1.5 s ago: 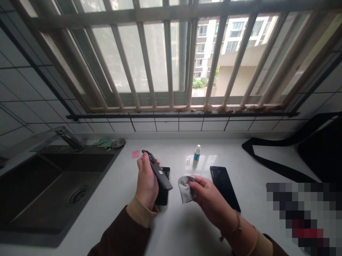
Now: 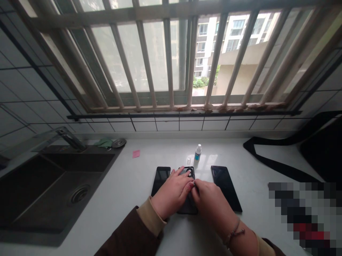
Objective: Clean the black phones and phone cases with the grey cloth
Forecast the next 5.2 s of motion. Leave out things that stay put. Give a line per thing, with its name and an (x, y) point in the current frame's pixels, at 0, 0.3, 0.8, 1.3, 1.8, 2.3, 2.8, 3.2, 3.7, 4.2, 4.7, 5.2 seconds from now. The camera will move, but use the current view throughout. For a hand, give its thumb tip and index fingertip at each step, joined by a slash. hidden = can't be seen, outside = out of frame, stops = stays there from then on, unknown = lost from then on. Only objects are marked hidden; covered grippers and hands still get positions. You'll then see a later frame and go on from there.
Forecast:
black phone case: (187, 192) (190, 192) (194, 192) (191, 207) stops
grey cloth: (193, 183) (195, 182) (219, 165) (219, 165) (221, 164) (212, 164) (223, 153) (193, 166) (184, 178) (194, 185) (200, 161) (186, 175)
black phone with barcode sticker: (226, 187) (226, 187) (223, 190) (223, 189) (228, 191) (216, 186) (198, 187) (200, 198) (184, 175) (179, 174) (191, 186) (186, 186)
left hand: (192, 184)/(199, 183) (192, 186)/(195, 182) (207, 220)/(204, 199) (213, 217)/(211, 199) (226, 211)/(223, 192) (218, 184)/(206, 168) (190, 172)/(207, 184) (191, 175)/(205, 182) (175, 164)/(193, 172) (170, 163)/(188, 165) (185, 171)/(204, 179) (183, 168)/(196, 170)
right hand: (194, 185)/(191, 190) (199, 182)/(198, 188) (223, 165)/(222, 168) (223, 165)/(222, 168) (223, 164)/(221, 165) (214, 162)/(207, 163) (224, 159)/(220, 152) (201, 175)/(191, 163) (193, 190)/(177, 181) (201, 185)/(192, 176) (207, 167)/(200, 157) (197, 184)/(182, 173)

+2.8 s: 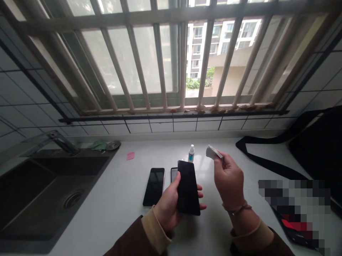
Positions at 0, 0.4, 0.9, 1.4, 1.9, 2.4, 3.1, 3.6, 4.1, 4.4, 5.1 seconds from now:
grey cloth: (213, 153) (185, 166) (175, 179) (184, 185) (192, 161) (179, 176) (195, 170) (181, 176) (180, 196) (203, 164) (177, 178)
black phone with barcode sticker: (188, 187) (190, 198) (174, 176) (170, 174) (181, 187) (177, 186) (171, 179) (173, 184) (165, 174) (174, 182) (163, 177)
left hand: (182, 173)/(198, 183) (183, 175)/(198, 182) (167, 165)/(185, 172) (163, 164)/(180, 166) (177, 172)/(195, 179) (176, 169)/(188, 170) (167, 166)/(181, 169) (172, 167)/(184, 167) (161, 164)/(175, 163) (173, 169)/(184, 172) (156, 162)/(169, 164)
right hand: (214, 158)/(211, 152) (192, 175)/(183, 163) (184, 190)/(169, 181) (191, 185)/(182, 177) (198, 167)/(192, 158) (190, 184)/(175, 174) (201, 168)/(193, 161) (190, 183)/(176, 176) (187, 193)/(176, 194) (208, 163)/(202, 157) (183, 184)/(172, 175)

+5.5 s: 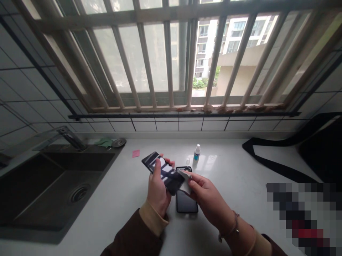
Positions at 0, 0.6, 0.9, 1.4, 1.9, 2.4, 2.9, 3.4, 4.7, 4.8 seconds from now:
grey cloth: (185, 183) (182, 193) (189, 188) (204, 166) (194, 171) (202, 173) (188, 169) (182, 179) (188, 165) (187, 165)
black phone with barcode sticker: (163, 173) (157, 171) (157, 171) (187, 195) (190, 208) (185, 195) (188, 203) (185, 197) (191, 199) (192, 199)
left hand: (159, 160)/(162, 157) (165, 166)/(158, 157) (152, 161)/(153, 157) (184, 166)/(204, 180) (198, 176)/(207, 199) (182, 164)/(202, 180) (184, 169)/(202, 180) (178, 166)/(192, 171) (191, 172)/(198, 186) (189, 171)/(198, 185)
right hand: (186, 179)/(179, 172) (181, 189)/(177, 193) (191, 181)/(186, 181) (208, 168)/(202, 161) (200, 176)/(191, 169) (205, 171)/(197, 166) (195, 182)/(184, 166) (193, 191)/(177, 175) (196, 179)/(185, 165) (195, 179)/(185, 166)

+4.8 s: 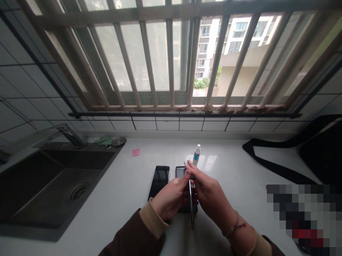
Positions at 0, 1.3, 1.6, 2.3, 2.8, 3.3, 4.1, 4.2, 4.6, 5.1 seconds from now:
grey cloth: (187, 165) (177, 179) (179, 174) (191, 175) (189, 182) (195, 170) (189, 183) (194, 182) (185, 180) (187, 184)
black phone with barcode sticker: (191, 199) (168, 171) (162, 167) (163, 168) (166, 169) (164, 167) (155, 166) (157, 167) (170, 168) (165, 167)
left hand: (189, 171)/(198, 185) (161, 157)/(170, 164) (151, 157)/(162, 163) (143, 160)/(158, 161) (150, 163)/(158, 158) (142, 161)/(157, 160) (137, 161)/(149, 160) (141, 160)/(152, 161) (157, 157)/(164, 163) (158, 165)/(164, 151)
right hand: (195, 179)/(185, 165) (191, 190)/(174, 186) (193, 187)/(177, 182) (197, 176)/(187, 168) (188, 178)/(181, 171) (199, 168)/(194, 162) (196, 177)/(186, 172) (200, 177)/(191, 172) (191, 183)/(178, 178) (191, 176)/(183, 172)

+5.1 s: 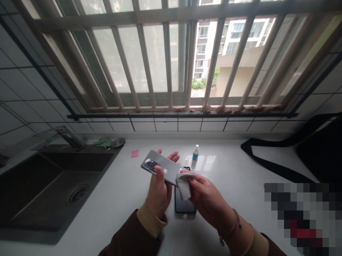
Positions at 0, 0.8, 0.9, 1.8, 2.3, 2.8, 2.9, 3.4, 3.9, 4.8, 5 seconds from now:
grey cloth: (185, 185) (196, 166) (204, 166) (179, 178) (198, 169) (184, 174) (183, 177) (178, 199) (191, 169) (203, 165) (199, 165)
black phone with barcode sticker: (162, 168) (186, 197) (186, 197) (182, 190) (181, 189) (187, 201) (185, 196) (172, 179) (182, 195) (173, 182) (179, 193)
left hand: (156, 166)/(162, 152) (182, 168)/(202, 192) (181, 168)/(202, 186) (174, 163)/(193, 175) (173, 165)/(193, 179) (181, 170)/(197, 183) (178, 167)/(193, 177) (162, 161)/(178, 166) (180, 166)/(197, 183) (170, 161)/(187, 168) (177, 164)/(196, 176)
right hand: (189, 177)/(181, 172) (202, 173)/(196, 160) (205, 171)/(201, 157) (187, 191)/(174, 181) (202, 163)/(197, 164) (192, 181)/(182, 172) (189, 184)/(178, 177) (184, 197)/(173, 196) (198, 176)/(187, 167) (204, 167)/(200, 161) (201, 169)/(196, 162)

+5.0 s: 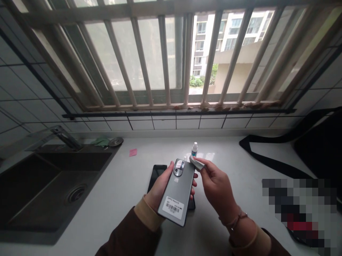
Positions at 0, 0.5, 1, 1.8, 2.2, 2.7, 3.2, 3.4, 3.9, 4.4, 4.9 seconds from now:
grey cloth: (197, 163) (178, 174) (193, 189) (172, 195) (193, 171) (201, 163) (206, 165) stops
black phone with barcode sticker: (178, 191) (173, 180) (175, 184) (172, 180) (166, 174) (168, 177) (170, 179) (169, 179) (172, 178) (194, 174) (196, 178)
left hand: (175, 162)/(195, 174) (167, 159)/(184, 162) (172, 160)/(188, 168) (165, 158)/(182, 166) (155, 156)/(170, 158) (160, 156)/(173, 161) (163, 156)/(175, 161) (163, 157)/(173, 161) (176, 162)/(177, 164) (179, 169)/(180, 167) (173, 178)/(172, 179)
right hand: (200, 167)/(194, 159) (190, 181)/(177, 173) (198, 180)/(190, 178) (183, 206)/(167, 203) (199, 171)/(192, 166) (205, 158)/(203, 155) (199, 163)/(197, 159) (177, 192)/(176, 172) (172, 201)/(172, 172) (199, 164)/(186, 166) (197, 161)/(189, 166)

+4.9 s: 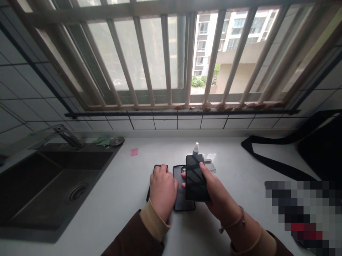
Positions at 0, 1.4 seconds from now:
black phone case: (182, 191) (188, 198)
black phone with barcode sticker: (197, 178) (191, 183)
left hand: (173, 178)/(173, 180) (184, 171)/(188, 172)
right hand: (199, 162)/(190, 166) (189, 174)/(197, 159)

